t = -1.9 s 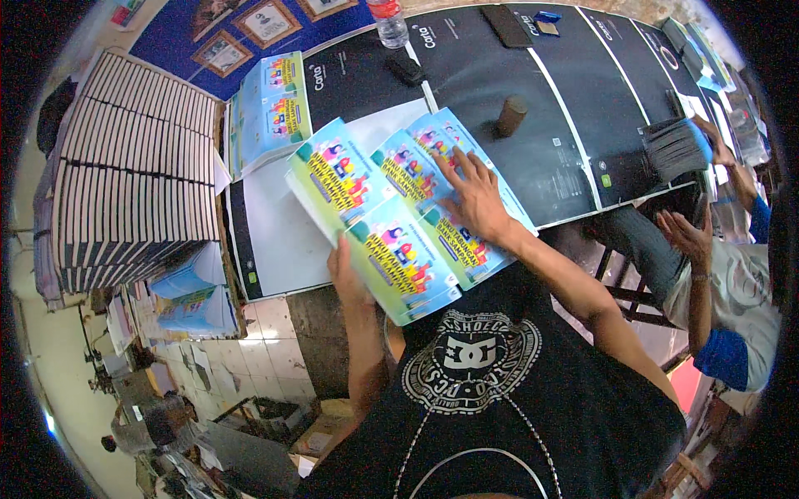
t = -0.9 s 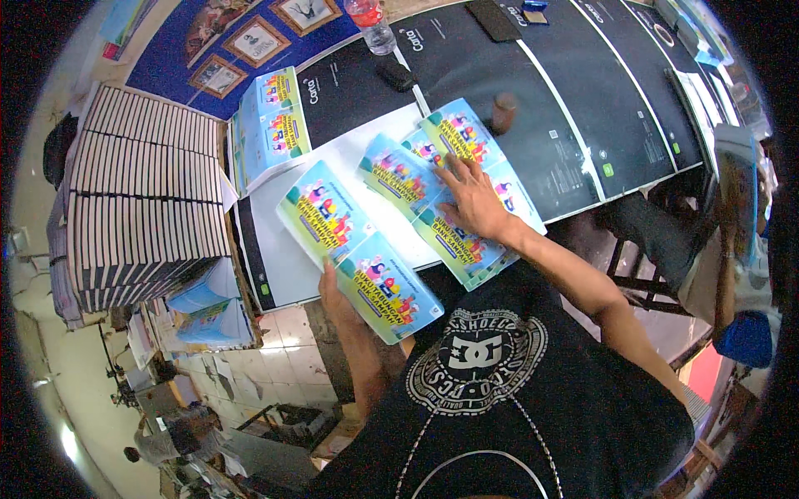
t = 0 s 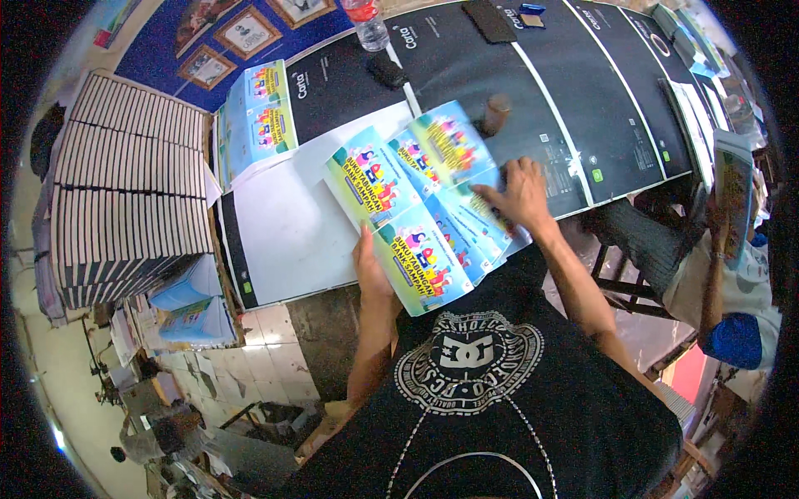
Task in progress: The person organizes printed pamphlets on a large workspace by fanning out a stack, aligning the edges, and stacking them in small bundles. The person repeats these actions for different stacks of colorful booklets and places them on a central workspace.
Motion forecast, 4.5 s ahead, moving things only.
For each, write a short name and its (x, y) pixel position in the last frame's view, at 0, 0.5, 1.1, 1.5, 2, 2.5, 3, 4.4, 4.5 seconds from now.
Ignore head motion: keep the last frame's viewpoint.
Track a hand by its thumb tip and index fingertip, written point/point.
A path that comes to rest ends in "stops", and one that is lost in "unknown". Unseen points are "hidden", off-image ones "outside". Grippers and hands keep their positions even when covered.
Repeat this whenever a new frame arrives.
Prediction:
stack of colorful booklets: (397, 221) (372, 236) (374, 228) (402, 216) (409, 214) (353, 244) (399, 222) (337, 256) (356, 238)
fanned pile of colorful booklets: (464, 181) (411, 167) (425, 210) (425, 211) (423, 212) (422, 213) (442, 211) (413, 217) (418, 215)
left hand: (364, 226)/(386, 209) (347, 243)/(368, 224) (342, 239)/(363, 221) (373, 222)/(393, 209) (377, 216)/(401, 200) (321, 254)/(347, 234) (360, 223)/(385, 207) (306, 265)/(330, 247) (322, 252)/(345, 236)
right hand: (479, 187)/(510, 171) (444, 179)/(448, 131) (434, 224)/(409, 199) (418, 201)/(437, 175) (420, 202)/(437, 172) (424, 211)/(422, 186) (413, 215)/(422, 208) (422, 216)/(407, 194) (424, 221)/(413, 209)

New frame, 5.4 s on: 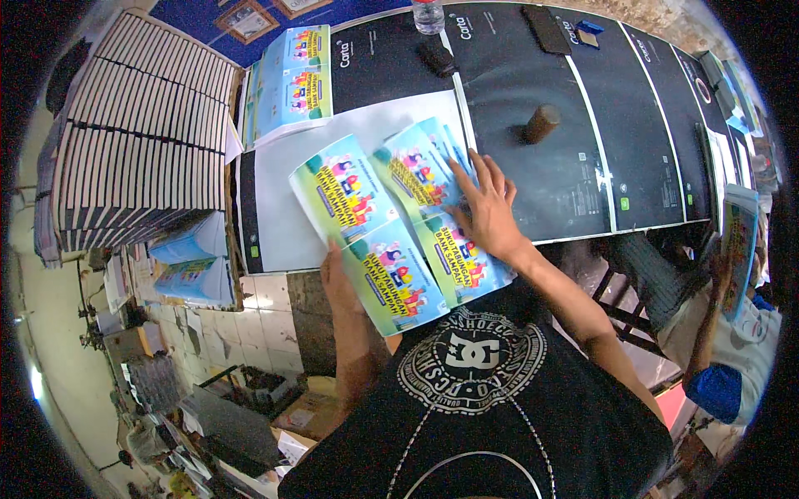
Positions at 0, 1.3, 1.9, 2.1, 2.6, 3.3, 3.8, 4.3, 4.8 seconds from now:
stack of colorful booklets: (367, 235) (370, 232) (385, 231) (363, 240) (424, 213) (385, 227) (426, 209) (379, 226) (396, 218)
fanned pile of colorful booklets: (443, 212) (446, 210) (444, 207) (443, 209) (471, 206) (443, 206) (471, 204) (448, 208) (455, 203)
left hand: (332, 240)/(354, 231) (335, 238)/(358, 225) (357, 231)/(380, 220) (330, 249)/(354, 236) (388, 213)/(413, 203) (364, 227)/(389, 218) (391, 218)/(415, 206) (348, 234)/(374, 230) (368, 221)/(391, 213)
right hand: (448, 209)/(454, 168) (455, 204)/(451, 174) (444, 204)/(452, 201) (456, 205)/(447, 171) (445, 209)/(452, 201) (444, 213)/(449, 198) (441, 207)/(453, 192) (448, 206)/(452, 173) (443, 202)/(445, 191)

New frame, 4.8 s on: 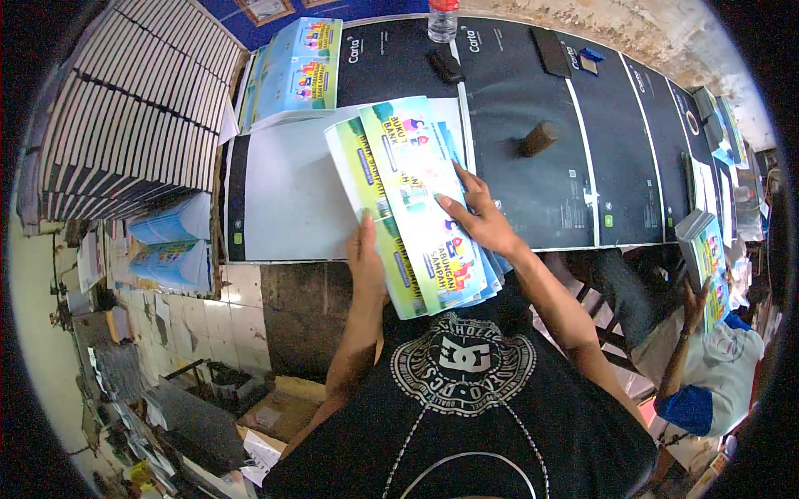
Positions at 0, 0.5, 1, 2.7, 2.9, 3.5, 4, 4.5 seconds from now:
stack of colorful booklets: (393, 215) (403, 212) (419, 215) (401, 215) (416, 213) (343, 230) (417, 212) (415, 212)
fanned pile of colorful booklets: (452, 206) (455, 211) (465, 215) (453, 212) (462, 214) (434, 209) (462, 214) hidden
left hand: (366, 214)/(389, 210) (371, 220)/(393, 211) (378, 213)/(407, 207) (366, 221)/(381, 216) (380, 211)/(408, 204) (316, 234)/(345, 220) (383, 215)/(407, 212) (386, 215)/(408, 216)
right hand: (442, 203)/(441, 194) (442, 204)/(439, 201) (441, 211)/(442, 205) (436, 218)/(435, 200) (431, 216)/(440, 206) (442, 216)/(442, 185) (437, 210)/(441, 207) unknown

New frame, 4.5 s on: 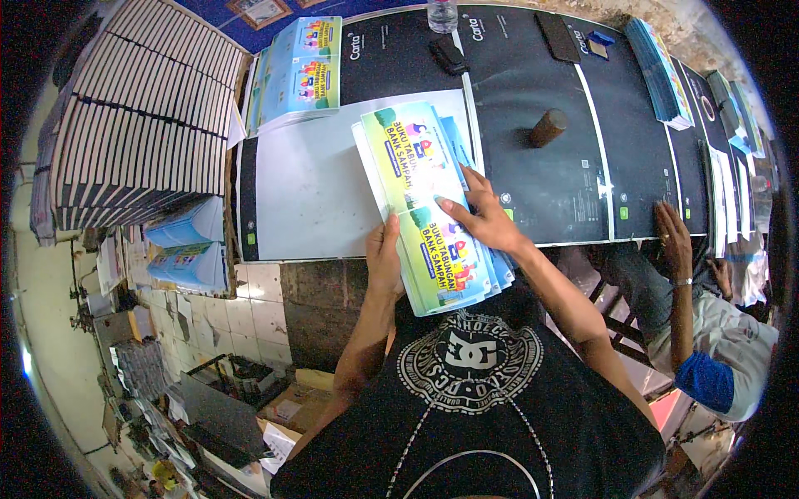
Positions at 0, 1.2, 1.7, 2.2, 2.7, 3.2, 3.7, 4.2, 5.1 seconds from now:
stack of colorful booklets: (421, 210) (392, 219) (422, 208) (426, 207) (432, 205) (435, 204) (387, 209) (340, 229) (413, 211)
fanned pile of colorful booklets: hidden (451, 205) (472, 206) (475, 207) (477, 207) (478, 207) (452, 211) (435, 213) (457, 211)
left hand: (391, 214)/(414, 213) (366, 215)/(387, 210) (385, 211)/(409, 207) (391, 206)/(416, 203) (395, 204)/(422, 199) (399, 206)/(419, 204) (345, 226)/(362, 218) (311, 242)/(331, 228) (373, 209)/(400, 200)

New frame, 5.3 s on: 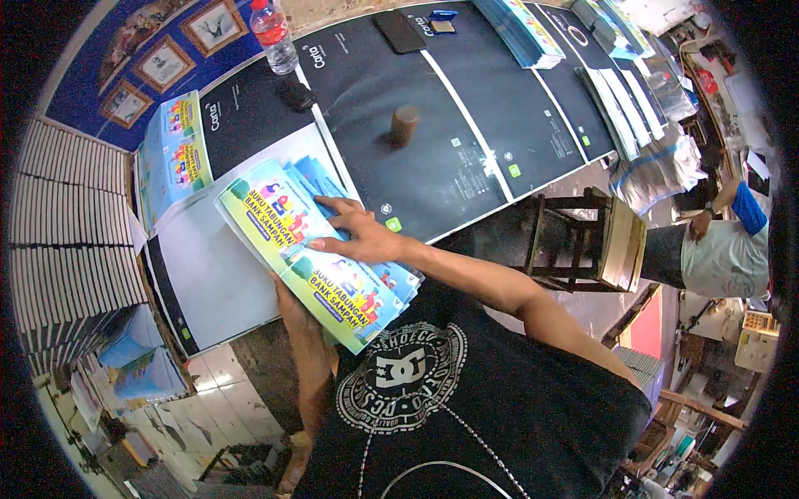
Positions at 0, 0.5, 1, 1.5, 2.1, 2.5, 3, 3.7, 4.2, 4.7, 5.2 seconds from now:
stack of colorful booklets: (306, 253) (247, 304) (305, 262) (280, 280) (321, 249) (328, 240) (307, 258) (257, 304) (301, 256) (270, 282) (287, 262)
fanned pile of colorful booklets: (347, 237) (323, 250) (338, 237) (337, 244) (350, 224) (351, 218) (347, 234) (323, 253) (343, 244) (325, 250) (331, 244)
left hand: (271, 269)/(293, 247) (224, 325)/(243, 297) (270, 282)/(273, 270) (273, 289)/(289, 283) (301, 270)/(320, 253) (289, 268)/(311, 260) (277, 272)/(295, 260) (235, 334)/(247, 315) (275, 277)/(288, 258) (255, 302)/(267, 279) (264, 288)/(283, 264)
right hand: (316, 252)/(319, 229) (322, 252)/(310, 213) (317, 245)/(318, 233) (328, 243)/(320, 230) (333, 237)/(331, 216) (337, 225)/(329, 202) (335, 235)/(319, 202) (335, 248)/(314, 209) (305, 246)/(313, 196) (305, 254)/(314, 240) (301, 271)/(308, 241)

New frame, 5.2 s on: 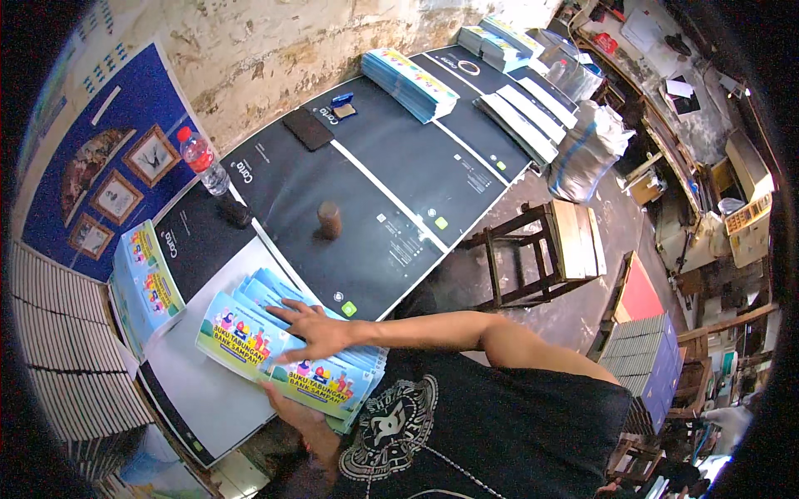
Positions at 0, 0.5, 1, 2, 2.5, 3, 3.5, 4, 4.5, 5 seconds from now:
stack of colorful booklets: (272, 358) (275, 393) (295, 344) (304, 329) (293, 320) (298, 328) (288, 338) (294, 333) stops
fanned pile of colorful booklets: (306, 334) (305, 333) (309, 317) (323, 297) (313, 283) (319, 285) (303, 303) (297, 299) stops
left hand: (258, 385)/(269, 361) (266, 412)/(272, 399) (279, 355)/(294, 343) (288, 345)/(299, 330) (272, 347)/(289, 325) (275, 353)/(291, 333) (274, 353)/(289, 333) (278, 350)/(295, 331) stops
right hand: (286, 363)/(285, 336) (315, 344)/(291, 299) (310, 327)/(286, 287) (400, 240)/(395, 195) (343, 320)/(328, 293) (349, 318)/(336, 290) (325, 295)/(307, 258) (306, 314)/(302, 290) (300, 318)/(297, 299) (301, 316)/(301, 299)

